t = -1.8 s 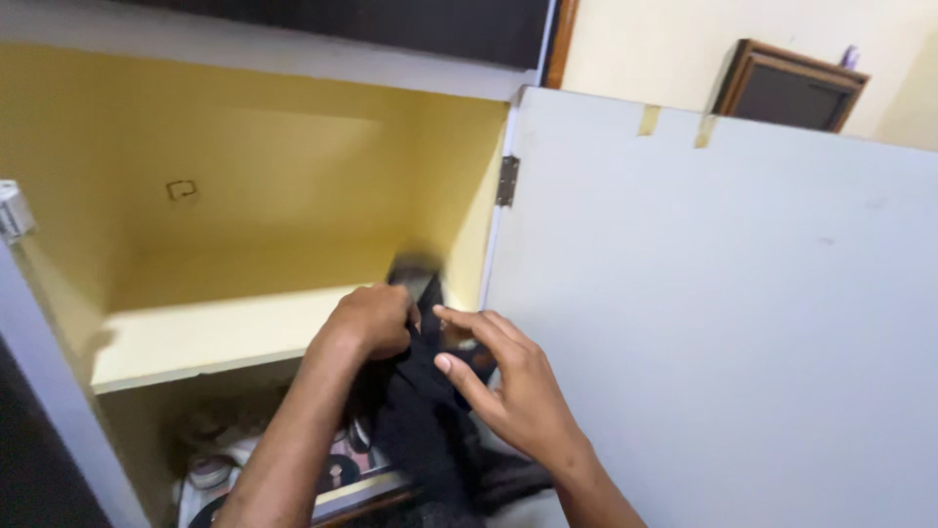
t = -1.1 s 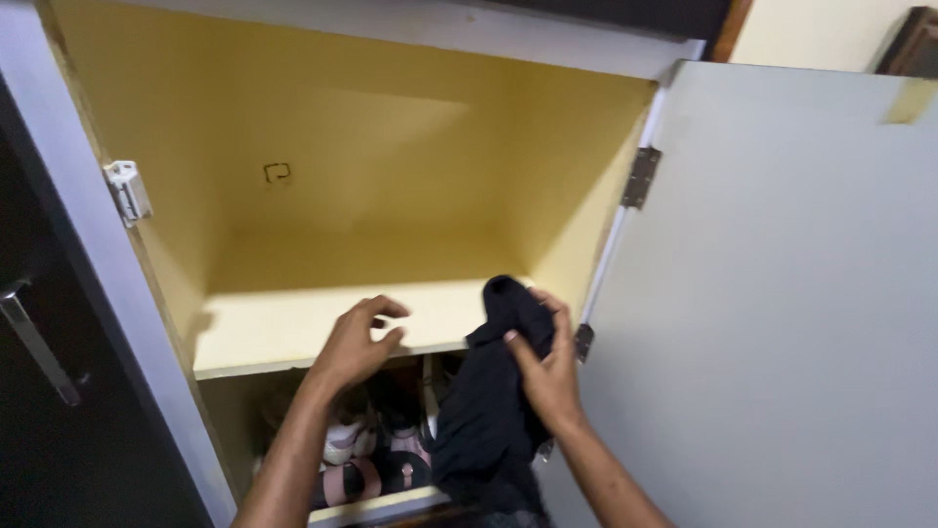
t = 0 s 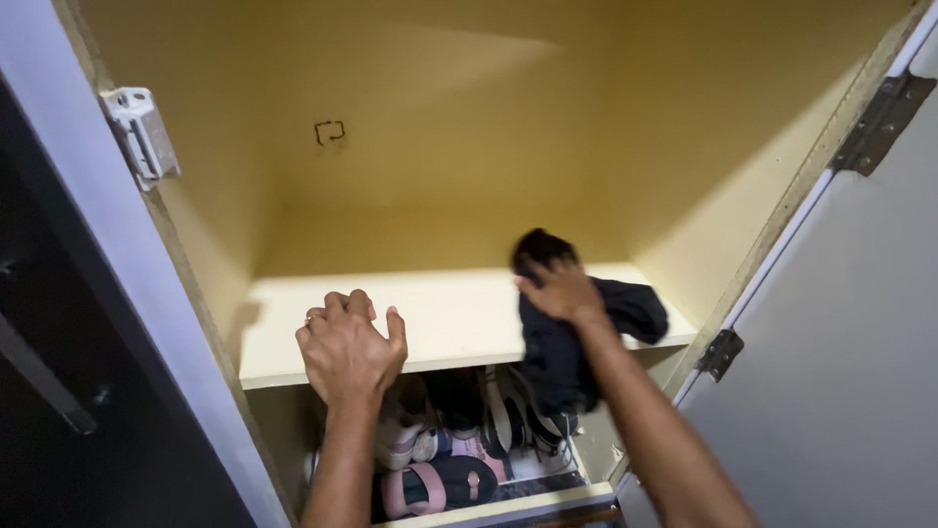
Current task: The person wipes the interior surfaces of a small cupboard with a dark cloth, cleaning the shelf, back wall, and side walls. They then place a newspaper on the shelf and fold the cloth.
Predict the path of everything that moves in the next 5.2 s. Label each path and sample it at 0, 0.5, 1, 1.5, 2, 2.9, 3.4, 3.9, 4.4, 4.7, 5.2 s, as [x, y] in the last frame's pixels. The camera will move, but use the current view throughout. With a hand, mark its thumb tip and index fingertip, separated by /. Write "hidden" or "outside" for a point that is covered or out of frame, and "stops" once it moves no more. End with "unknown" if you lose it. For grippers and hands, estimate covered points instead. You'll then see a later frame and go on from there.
dark cloth: [575, 315] [477, 355] [651, 351] [498, 368] [623, 365] [590, 324] [431, 340] [488, 320] [489, 277] [439, 348] [546, 305]
left hand: [391, 313]/[362, 311] [387, 312]/[364, 312] [382, 314]/[360, 319] [381, 321]/[357, 321] [379, 321]/[357, 323] [386, 315]/[364, 315] [388, 294]/[348, 278] [396, 295]/[349, 279] [402, 291]/[348, 271] [405, 295]/[347, 259] [405, 301]/[350, 277]
right hand: [515, 282]/[527, 256] [423, 344]/[413, 309] [602, 308]/[613, 278] [442, 340]/[447, 301] [585, 326]/[596, 292] [526, 288]/[536, 258] [368, 325]/[351, 306] [428, 297]/[410, 269] [418, 263]/[406, 232] [370, 334]/[349, 304] [479, 274]/[469, 245]

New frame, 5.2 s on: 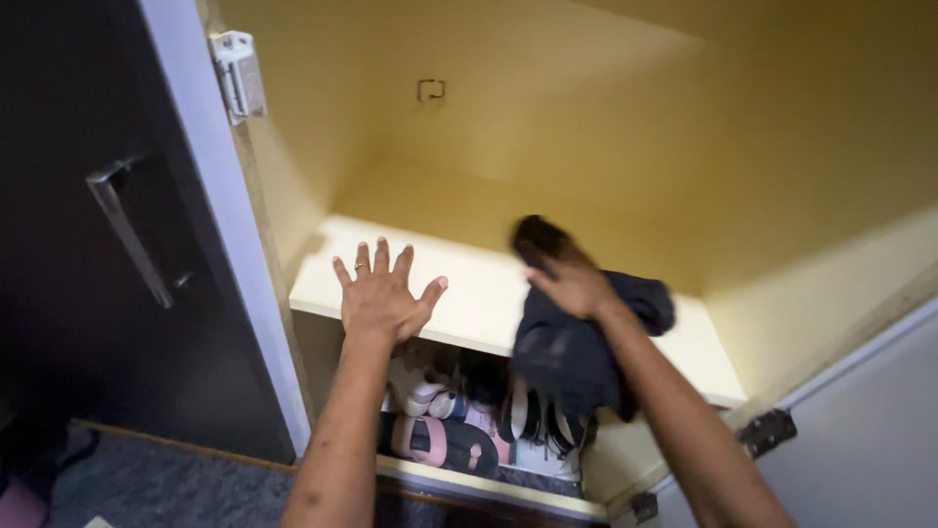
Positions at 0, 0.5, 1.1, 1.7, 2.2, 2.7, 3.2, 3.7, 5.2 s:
dark cloth: [583, 323] [546, 342] [526, 323] [608, 303] [452, 309] [576, 274] [451, 331] [443, 264] [510, 307]
left hand: [444, 280]/[404, 244] [437, 265]/[399, 243] [425, 249]/[402, 241] [437, 253]/[402, 242] [421, 238]/[386, 222] [429, 251]/[381, 234] [408, 239]/[351, 202] [408, 235]/[348, 206] [405, 237]/[365, 220]
right hand: [526, 273]/[526, 242] [494, 296]/[516, 266] [480, 274]/[491, 245] [556, 252]/[564, 224] [391, 292]/[375, 256] [528, 227]/[532, 200] [376, 313]/[350, 257] [371, 239]/[379, 231] [456, 265]/[462, 230]

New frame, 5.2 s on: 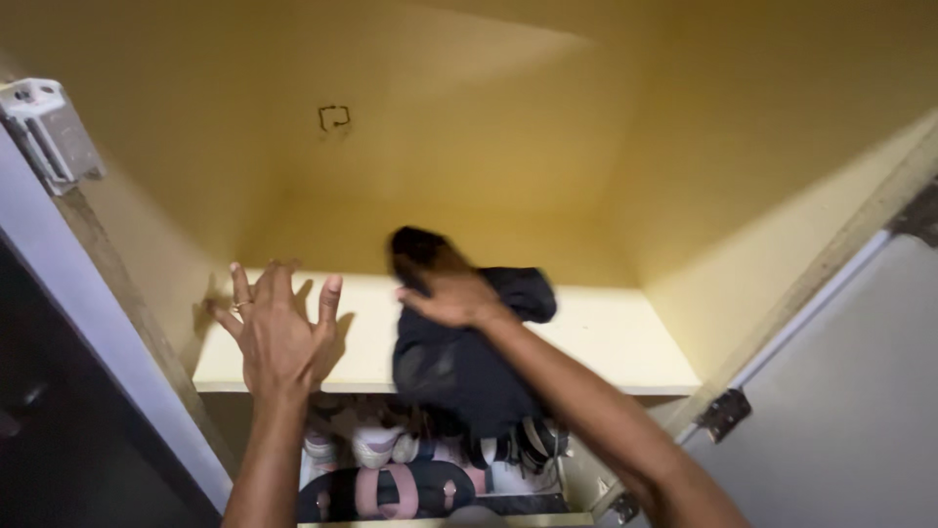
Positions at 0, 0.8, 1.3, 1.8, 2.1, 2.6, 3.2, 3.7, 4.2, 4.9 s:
dark cloth: [462, 330] [609, 358] [537, 343] [449, 380] [592, 372] [523, 354] [567, 305] [457, 302] [565, 282] [624, 363]
left hand: [337, 278]/[291, 265] [357, 309]/[302, 282] [364, 308]/[313, 277] [357, 300]/[309, 273] [364, 308]/[315, 281] [362, 309]/[325, 275] [424, 293]/[395, 261] [419, 296]/[385, 257] [418, 292]/[385, 262] [422, 308]/[398, 272]
right hand: [398, 296]/[400, 258] [560, 303]/[568, 275] [481, 299]/[494, 267] [374, 384]/[364, 338] [537, 320]/[540, 287] [474, 304]/[486, 274] [522, 263]/[518, 244] [411, 285]/[387, 256] [524, 247]/[520, 235] [587, 305]/[608, 279]

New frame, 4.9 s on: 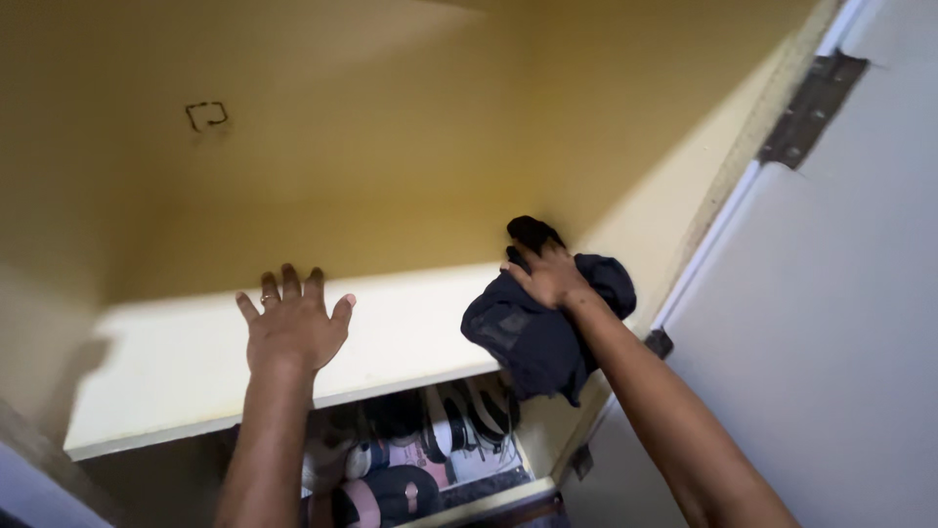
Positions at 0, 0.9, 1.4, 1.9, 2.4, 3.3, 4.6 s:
dark cloth: [545, 311] [390, 355] [355, 265] [291, 310] [220, 307] outside outside
left hand: [348, 298]/[313, 268] [360, 302]/[314, 273] [319, 308]/[273, 294] [259, 293]/[237, 279] outside outside outside
right hand: [505, 265]/[518, 239] [328, 319]/[323, 275] [279, 248]/[273, 220] [175, 329]/[128, 321] [141, 222]/[112, 167] outside outside

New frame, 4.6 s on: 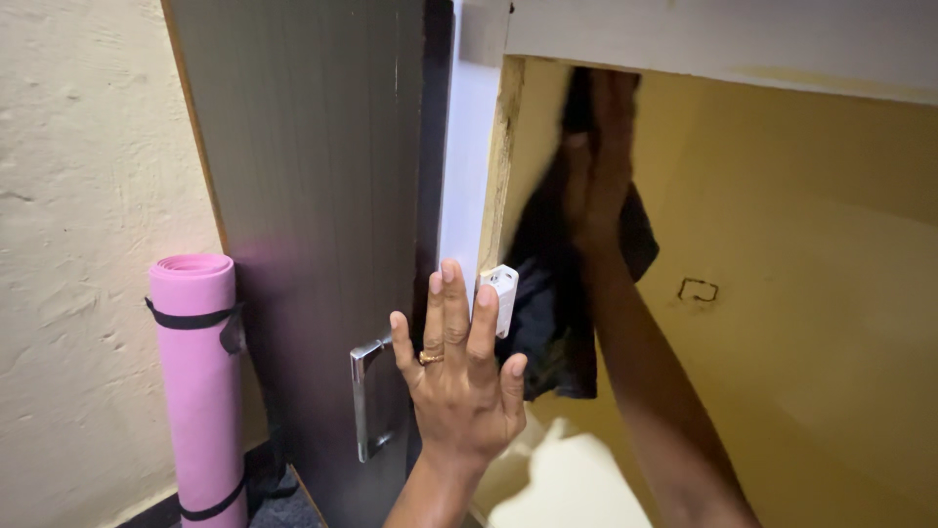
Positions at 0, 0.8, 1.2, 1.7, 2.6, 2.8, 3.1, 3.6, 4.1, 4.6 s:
dark cloth: [572, 249] [611, 277] [585, 339] [545, 318] [567, 293] [560, 296] [579, 318] [571, 388] [513, 521] [525, 479]
left hand: [513, 350]/[484, 288] [528, 352]/[486, 288] [537, 372]/[487, 294] [541, 378]/[488, 291] [541, 383]/[490, 293] [545, 385]/[492, 291] [545, 385]/[492, 295] [539, 380]/[493, 295] [524, 385]/[497, 307] [522, 398]/[509, 316]
right hand: [579, 135]/[603, 73] [622, 191]/[605, 170] [580, 270]/[557, 243] [475, 268]/[519, 193] [574, 230]/[601, 174] [512, 257]/[542, 188] [610, 221]/[619, 179] [588, 314]/[560, 284] [512, 414]/[508, 390] [548, 359]/[563, 292]

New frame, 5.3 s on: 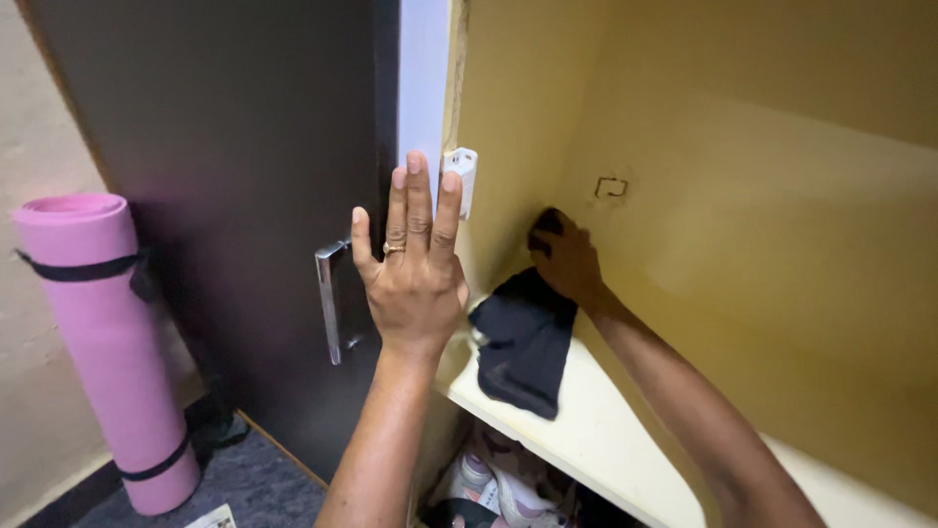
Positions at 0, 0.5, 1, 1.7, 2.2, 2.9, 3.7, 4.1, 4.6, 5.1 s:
dark cloth: [531, 320] [507, 421] [572, 325] [612, 324] [668, 304] [664, 216] [634, 155] [798, 139] [665, 97] [613, 193]
left hand: [437, 229]/[447, 176] [427, 238]/[447, 168] [480, 249]/[496, 198] [606, 218]/[642, 177] [578, 214]/[620, 180] [588, 226]/[619, 184] [580, 216]/[610, 171] [589, 205]/[604, 156] [605, 194]/[590, 146] [593, 208]/[586, 146]
right hand: [535, 261]/[528, 251] [453, 383]/[458, 326] [555, 277]/[558, 250] [618, 281]/[615, 250] [675, 240]/[657, 218] [632, 224]/[623, 189] [611, 132]/[609, 96] [845, 75]/[908, 40] [651, 50]/[669, 2] [582, 194]/[576, 159]

